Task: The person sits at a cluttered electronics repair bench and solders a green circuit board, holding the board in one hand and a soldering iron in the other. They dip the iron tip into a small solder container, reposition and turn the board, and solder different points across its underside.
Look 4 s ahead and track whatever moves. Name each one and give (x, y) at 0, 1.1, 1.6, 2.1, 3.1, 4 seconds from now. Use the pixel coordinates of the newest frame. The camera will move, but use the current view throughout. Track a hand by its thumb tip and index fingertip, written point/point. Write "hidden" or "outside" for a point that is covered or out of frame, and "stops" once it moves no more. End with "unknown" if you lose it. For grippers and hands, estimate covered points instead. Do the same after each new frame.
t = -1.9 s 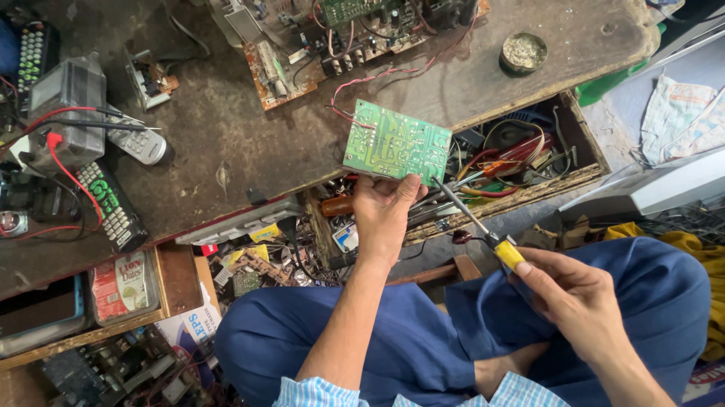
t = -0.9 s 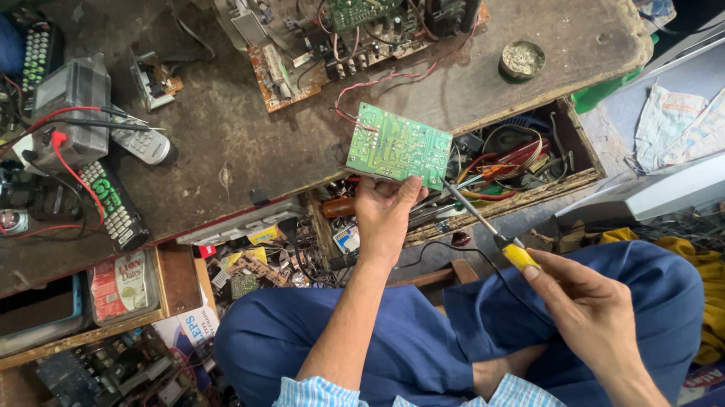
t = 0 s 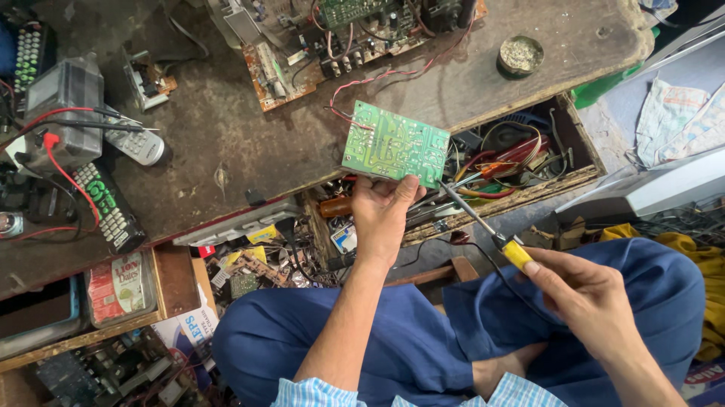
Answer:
yellow-handled soldering iron: (505, 244) (558, 235) (554, 249) (524, 241) (510, 231) (517, 233)
left hand: (413, 177)/(397, 161) (411, 173)/(396, 159) (400, 167)/(399, 164) stops
right hand: (533, 268)/(524, 252) (581, 270)/(588, 244) (584, 288)/(596, 258) (558, 276)/(559, 243) (543, 264)/(543, 234) (548, 267)/(550, 237)

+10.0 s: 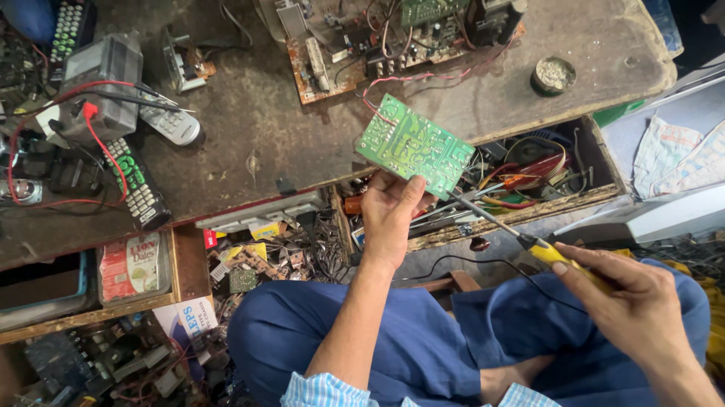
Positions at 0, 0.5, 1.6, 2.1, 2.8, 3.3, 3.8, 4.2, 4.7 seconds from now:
yellow-handled soldering iron: (532, 245) (530, 247) (584, 208) (535, 253) (528, 253) (534, 253) (534, 250) (561, 186) (603, 215)
right hand: (562, 271)/(565, 245) (563, 272)/(564, 250) (618, 242)/(622, 217) (559, 286)/(570, 259) (550, 292)/(559, 261) (558, 288)/(571, 261) (561, 276)/(566, 254) (606, 199)/(595, 175) (644, 235)/(642, 212)

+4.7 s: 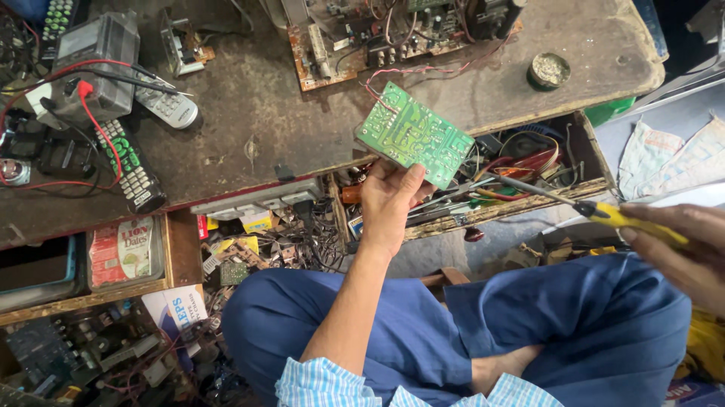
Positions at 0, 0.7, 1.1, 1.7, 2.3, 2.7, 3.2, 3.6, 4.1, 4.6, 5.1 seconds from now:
green circuit board: (415, 136) (426, 140) (426, 140) (426, 141) (425, 142) (445, 156) stops
yellow-handled soldering iron: (591, 210) (583, 229) (590, 234) (619, 124) (622, 146) (544, 217) (530, 212) (522, 206) (522, 218) (519, 207) (523, 200)
left hand: (420, 168)/(416, 157) (426, 172)/(422, 162) (428, 172)/(422, 165) (428, 174)/(421, 163) (428, 173)/(421, 162) (438, 184)/(429, 161) (434, 180)/(430, 168) (435, 180)/(429, 172) (439, 179)/(431, 168) (441, 182)/(430, 162) (441, 181)/(428, 154)
right hand: (630, 230)/(628, 207) (608, 255)/(616, 237) (611, 261)/(621, 242) (642, 151)/(658, 133) (663, 163)/(662, 162) (579, 254)/(588, 220) (557, 247)/(567, 216) (549, 239)/(558, 207) (545, 251)/(558, 222) (543, 238)/(554, 208) (551, 231)/(559, 200)

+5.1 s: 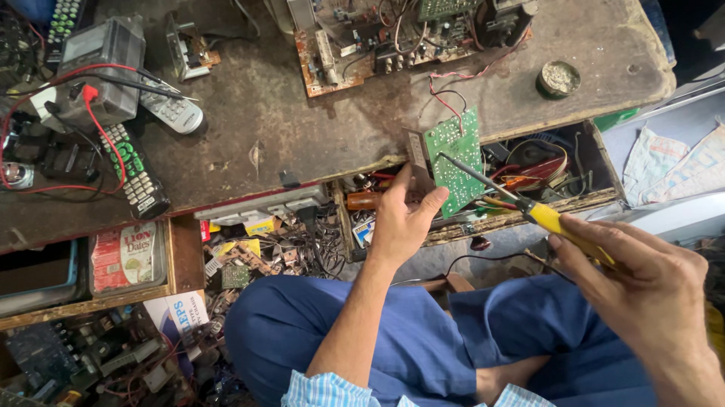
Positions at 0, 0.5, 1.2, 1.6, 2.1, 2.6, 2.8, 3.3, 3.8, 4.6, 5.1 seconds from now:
yellow-handled soldering iron: (530, 209) (533, 207) (532, 205) (539, 198) (540, 201) (540, 204) (538, 203) (536, 203) (638, 111) (525, 219) (525, 215)
right hand: (558, 242)/(568, 210) (562, 240)/(574, 209) (562, 239)/(572, 207) (572, 225)/(578, 199) (574, 232)/(579, 203) (571, 239)/(580, 208) (570, 236)/(580, 203) (569, 238)/(579, 205) (661, 126)/(673, 119) (551, 251)/(563, 223) (550, 246)/(560, 217)

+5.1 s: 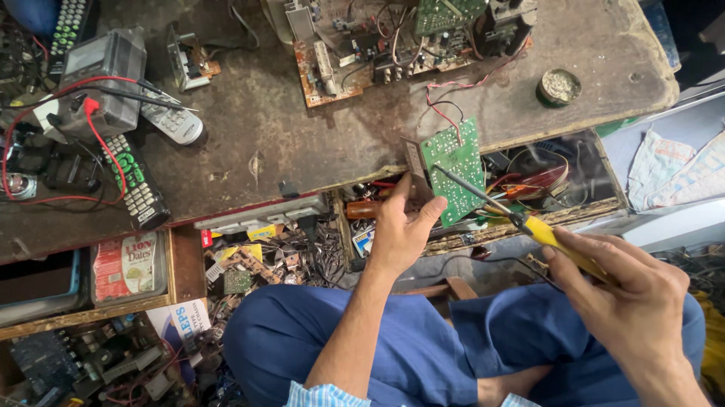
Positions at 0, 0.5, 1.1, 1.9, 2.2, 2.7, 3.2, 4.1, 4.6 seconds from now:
green circuit board: (453, 172) (454, 172) (454, 172) (451, 171) (452, 171) (449, 168) (440, 164) (446, 163) (448, 150)
yellow-handled soldering iron: (527, 224) (526, 223) (527, 226) (531, 230) (533, 238) (542, 235) (595, 245) (633, 205) (647, 152)
left hand: (444, 198)/(436, 175) (446, 197)/(436, 173) (446, 198)/(436, 177) (444, 198)/(436, 178) (443, 197)/(435, 174) (440, 194)/(439, 182) (424, 186)/(429, 171) (434, 197)/(429, 175) (447, 171)/(438, 165)
right hand: (552, 256)/(562, 226) (552, 256)/(563, 226) (553, 255)/(564, 229) (555, 262)/(569, 235) (560, 271)/(571, 243) (569, 268)/(582, 246) (611, 285)/(628, 261) (645, 227)/(663, 209) (659, 182)/(677, 164)

